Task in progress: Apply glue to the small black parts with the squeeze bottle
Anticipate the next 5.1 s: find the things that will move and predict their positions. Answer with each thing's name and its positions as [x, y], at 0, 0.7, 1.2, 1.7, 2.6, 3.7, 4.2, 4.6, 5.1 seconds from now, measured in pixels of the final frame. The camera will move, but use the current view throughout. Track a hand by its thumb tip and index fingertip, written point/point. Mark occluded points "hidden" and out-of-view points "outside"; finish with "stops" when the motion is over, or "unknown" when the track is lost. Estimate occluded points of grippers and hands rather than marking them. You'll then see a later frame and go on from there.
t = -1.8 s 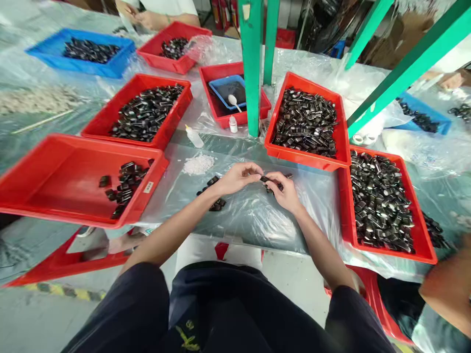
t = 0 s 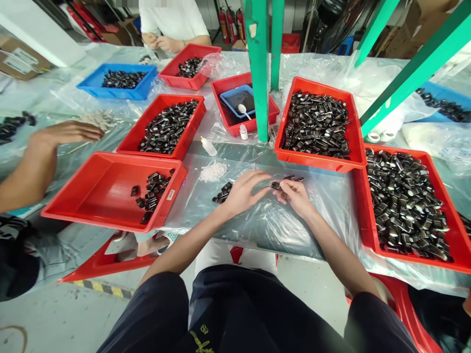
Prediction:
small black plastic part: hidden hidden hidden hidden [228, 211] [273, 186] [271, 184] [271, 184] [269, 188]
left hand: [267, 186]/[270, 178] [265, 181]/[264, 182] [269, 186]/[268, 188] [268, 191]/[265, 193] [231, 215]/[231, 210] [250, 178]/[251, 178] [254, 173]/[255, 174] [269, 183]/[267, 184] [268, 187]/[267, 187]
right hand: [279, 182]/[273, 188] [276, 184]/[272, 180] [274, 187]/[269, 187] [272, 192]/[268, 191] [291, 183]/[284, 177] [271, 188]/[269, 185] [273, 185]/[271, 184] [273, 186]/[270, 185] [270, 189]/[269, 188]

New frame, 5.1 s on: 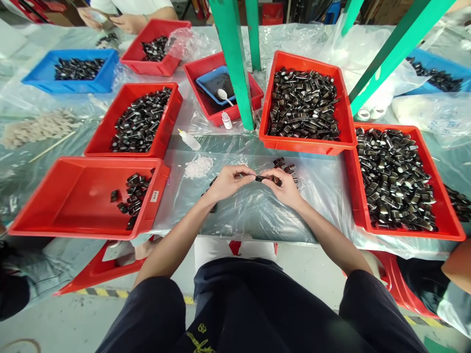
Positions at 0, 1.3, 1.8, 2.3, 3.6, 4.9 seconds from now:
small black plastic part: hidden [238, 187] [267, 173] [268, 172] [259, 184] [254, 191]
left hand: [257, 177]/[256, 178] [237, 190]/[236, 188] [245, 166]/[247, 165] [250, 170]/[253, 170] [256, 183]/[252, 181] [250, 193]/[250, 191]
right hand: [260, 179]/[259, 179] [261, 181]/[258, 177] [264, 176]/[265, 178] [264, 177]/[267, 180] [255, 188]/[258, 196] [253, 195]/[261, 200]

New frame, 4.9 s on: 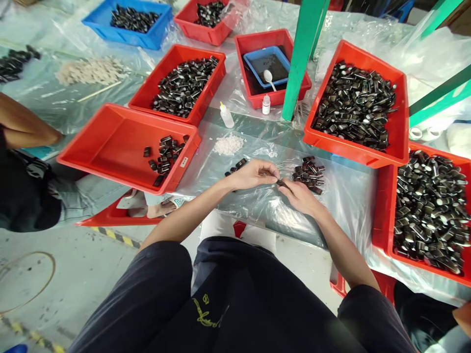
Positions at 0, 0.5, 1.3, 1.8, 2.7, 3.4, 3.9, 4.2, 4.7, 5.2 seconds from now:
small black plastic part: [280, 182] [293, 171] hidden hidden hidden hidden hidden hidden hidden hidden
small black plastic part: hidden hidden [241, 178] [260, 190] [291, 172] [287, 168] [285, 171] stops
left hand: [279, 183]/[277, 181] [262, 174]/[261, 174] [238, 184]/[239, 185] [257, 185]/[260, 181] [272, 156]/[271, 158] [285, 167]/[284, 166] [280, 169]/[279, 167] [284, 171]/[278, 170] stops
right hand: [278, 186]/[282, 193] [290, 174]/[288, 176] [307, 166]/[302, 162] [285, 180]/[279, 181] [290, 178]/[295, 181] [290, 174]/[286, 170] stops

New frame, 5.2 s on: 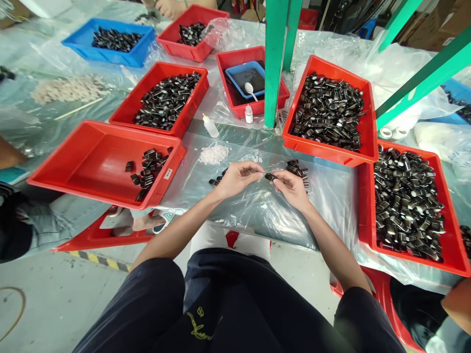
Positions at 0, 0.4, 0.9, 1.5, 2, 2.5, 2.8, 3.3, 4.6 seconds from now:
small black plastic part: [269, 176] [269, 180] [292, 163] hidden hidden hidden hidden hidden hidden
small black plastic part: hidden hidden hidden [223, 179] [271, 180] [270, 180] [270, 180] [269, 182] hidden
left hand: [266, 176]/[263, 175] [267, 177]/[263, 177] [232, 172]/[232, 171] [218, 183]/[222, 182] [263, 168]/[264, 169] [256, 164]/[256, 165] [253, 165]/[254, 167] [263, 177]/[260, 180] [229, 183]/[230, 182]
right hand: [272, 180]/[270, 177] [272, 182]/[268, 180] [290, 171]/[286, 169] [279, 178]/[274, 179] [268, 183]/[268, 182] [268, 183]/[267, 182] [267, 184]/[267, 183] [267, 185]/[265, 183] [300, 170]/[295, 164]

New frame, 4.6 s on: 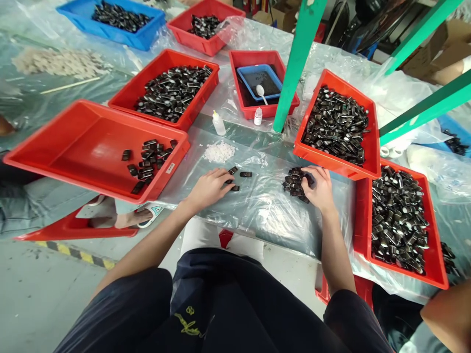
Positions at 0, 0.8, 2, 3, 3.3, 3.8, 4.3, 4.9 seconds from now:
small black plastic part: [234, 187] [269, 190] [275, 186] [280, 184] hidden hidden hidden hidden
small black plastic part: hidden [227, 181] [227, 181] [227, 181] [227, 181] [244, 181] [278, 182] [279, 181]
left hand: [233, 184]/[234, 182] [269, 191]/[271, 186] [275, 181]/[270, 182] [270, 183]/[272, 181] [224, 175]/[227, 173] [242, 184]/[243, 181] [263, 167]/[262, 167] [271, 173]/[270, 176]
right hand: [304, 178]/[300, 172] [270, 194]/[268, 192] [274, 190]/[276, 194] [279, 188]/[280, 193] [298, 177]/[296, 173] [280, 187]/[276, 181] [278, 185]/[274, 184] [277, 186]/[275, 187]

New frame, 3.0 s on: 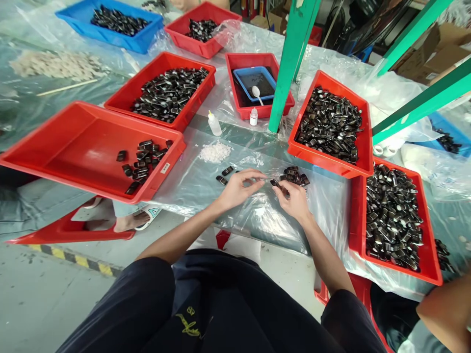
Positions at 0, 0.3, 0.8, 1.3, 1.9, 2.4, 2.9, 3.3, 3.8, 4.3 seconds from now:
small black plastic part: [222, 179] [222, 179] [239, 179] [272, 180] [273, 179] [274, 182] [282, 176] hidden hidden hidden
small black plastic part: [227, 171] [227, 171] [227, 171] [227, 171] [227, 171] [227, 171] [227, 171] [226, 170] [265, 187] [277, 176]
left hand: [264, 181]/[266, 179] [219, 174]/[222, 172] [236, 183]/[238, 180] [258, 165]/[257, 166] [265, 171]/[264, 174] [271, 178]/[270, 179] [263, 179]/[268, 174] [225, 173]/[226, 169] [263, 189]/[266, 185] [255, 161]/[256, 163]
right hand: [273, 186]/[274, 191] [293, 175]/[291, 172] [274, 185]/[271, 180] [272, 183]/[269, 183] [271, 184]/[269, 186] [271, 185]/[273, 192] [281, 178]/[280, 183] [298, 174]/[294, 168] [267, 189]/[263, 185] [278, 181]/[274, 177]

